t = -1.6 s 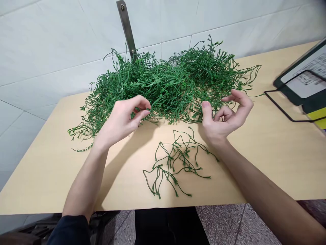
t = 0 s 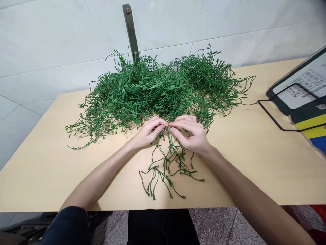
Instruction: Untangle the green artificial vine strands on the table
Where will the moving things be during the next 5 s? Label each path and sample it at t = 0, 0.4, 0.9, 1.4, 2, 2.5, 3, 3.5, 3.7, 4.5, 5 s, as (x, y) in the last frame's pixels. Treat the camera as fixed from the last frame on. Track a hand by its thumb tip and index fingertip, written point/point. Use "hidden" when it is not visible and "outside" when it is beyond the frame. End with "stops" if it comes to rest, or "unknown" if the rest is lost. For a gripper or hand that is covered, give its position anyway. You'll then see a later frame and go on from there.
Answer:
small tangle of green artificial vine strands: (168, 132) (167, 138) (168, 139) (168, 140) (166, 135) (164, 132) (165, 132) (170, 132) (169, 132) (169, 130) (167, 133)
left hand: (165, 125)/(168, 130) (165, 132)/(166, 134) (168, 134)/(166, 137) (168, 136)/(167, 138) (166, 129)/(164, 133) (165, 127)/(164, 130) (165, 128)/(166, 130) (166, 128)/(166, 131) (165, 127)/(165, 131) (166, 129)/(166, 131) (166, 130)/(166, 131)
right hand: (172, 128)/(167, 125) (164, 133)/(168, 140) (169, 135)/(169, 137) (171, 138)/(169, 142) (172, 135)/(171, 134) (164, 131)/(166, 128) (165, 132)/(167, 131) (175, 119)/(170, 129) (173, 128)/(168, 126) (165, 135)/(166, 128) (168, 131)/(168, 128)

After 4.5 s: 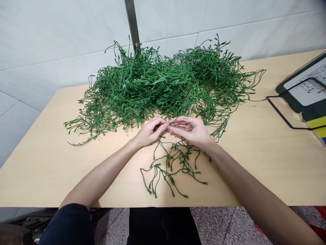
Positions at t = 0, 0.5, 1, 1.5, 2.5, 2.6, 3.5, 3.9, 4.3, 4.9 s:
small tangle of green artificial vine strands: (171, 127) (169, 130) (169, 133) (172, 135) (169, 130) (168, 128) stops
left hand: (168, 125)/(168, 128) (169, 126)/(168, 128) (168, 130)/(170, 130) (169, 131)/(171, 131) (168, 126)/(169, 128) (166, 124)/(169, 125) (162, 126)/(171, 121) (160, 122)/(165, 124) (158, 119)/(162, 120) (165, 123)/(166, 123)
right hand: (168, 132)/(168, 125) (171, 128)/(170, 125) (167, 132)/(169, 130) (169, 134)/(174, 138) (174, 130)/(174, 130) (176, 127)/(174, 126) (166, 128)/(170, 128) (166, 128)/(166, 123) (172, 123)/(173, 119) (166, 128)/(169, 124)

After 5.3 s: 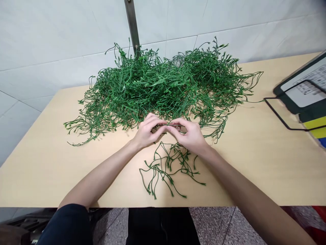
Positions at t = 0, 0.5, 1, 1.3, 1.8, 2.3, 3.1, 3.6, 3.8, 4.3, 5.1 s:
left hand: (167, 127)/(167, 124) (167, 128)/(167, 128) (168, 131)/(171, 129) (169, 133)/(172, 132) (163, 124)/(166, 125) (166, 126)/(167, 124) (168, 131)/(170, 131) (163, 124)/(165, 124) (164, 127)/(168, 125) stops
right hand: (167, 127)/(167, 127) (167, 129)/(170, 133) (171, 130)/(171, 136) (172, 132)/(173, 139) (174, 130)/(171, 126) (169, 127)/(167, 123) (173, 130)/(169, 135) (175, 128)/(173, 126) (170, 128)/(167, 126) (171, 127)/(168, 127) (167, 129)/(167, 131)

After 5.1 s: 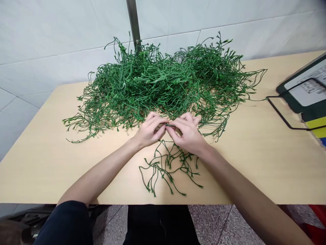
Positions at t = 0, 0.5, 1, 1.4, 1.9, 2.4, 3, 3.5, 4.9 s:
left hand: (165, 126)/(170, 122) (167, 128)/(172, 125) (166, 127)/(172, 125) (163, 120)/(166, 120) (166, 123)/(168, 123) (166, 125)/(169, 124) (168, 128)/(170, 128) (162, 119)/(163, 121) (161, 120)/(156, 125)
right hand: (167, 127)/(167, 129) (172, 125)/(171, 128) (172, 129)/(168, 131) (176, 127)/(171, 128) (166, 127)/(167, 124) (174, 128)/(171, 130) (173, 128)/(170, 132) (176, 127)/(171, 129) (184, 114)/(183, 113)

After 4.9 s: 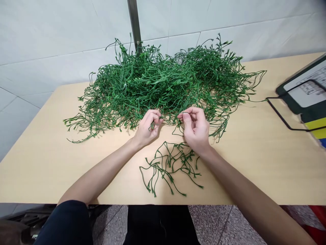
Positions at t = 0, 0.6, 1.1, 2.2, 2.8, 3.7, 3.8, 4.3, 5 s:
small tangle of green artificial vine strands: (170, 123) (165, 129) (166, 127) (169, 130) (172, 130) (170, 131) (170, 131) (169, 123) (167, 124)
left hand: (162, 120)/(157, 125) (163, 125)/(159, 126) (164, 125)/(165, 121) (166, 127)/(170, 126) (167, 128)/(174, 126) (166, 128)/(173, 127) (164, 126)/(171, 127) (159, 118)/(160, 112) (160, 121)/(164, 121)
right hand: (185, 114)/(184, 113) (174, 126)/(160, 119) (173, 123)/(167, 123) (171, 127)/(169, 129) (171, 128)/(169, 131) (171, 128)/(168, 131) (173, 127)/(169, 130) (180, 119)/(175, 117) (170, 126)/(165, 116)

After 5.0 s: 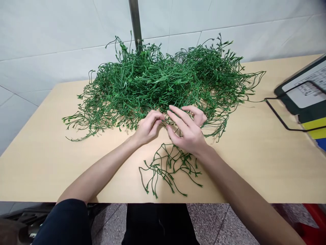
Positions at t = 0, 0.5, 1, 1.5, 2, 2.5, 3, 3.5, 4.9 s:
small tangle of green artificial vine strands: (167, 123) (168, 124) (168, 124) (169, 127) (171, 129) (172, 130) (173, 131) (172, 131) (170, 128)
left hand: (160, 120)/(164, 120) (164, 121)/(169, 119) (163, 121)/(168, 120) (163, 121)/(166, 121) (165, 124)/(168, 126) (165, 127)/(170, 126) (168, 129)/(172, 130) (166, 126)/(171, 127) (160, 120)/(168, 120)
right hand: (170, 125)/(165, 115) (173, 120)/(167, 118) (169, 123)/(165, 123) (169, 121)/(169, 118) (166, 126)/(169, 126) (168, 126)/(170, 126) (174, 129)/(175, 127) (171, 128)/(170, 125) (173, 125)/(174, 119)

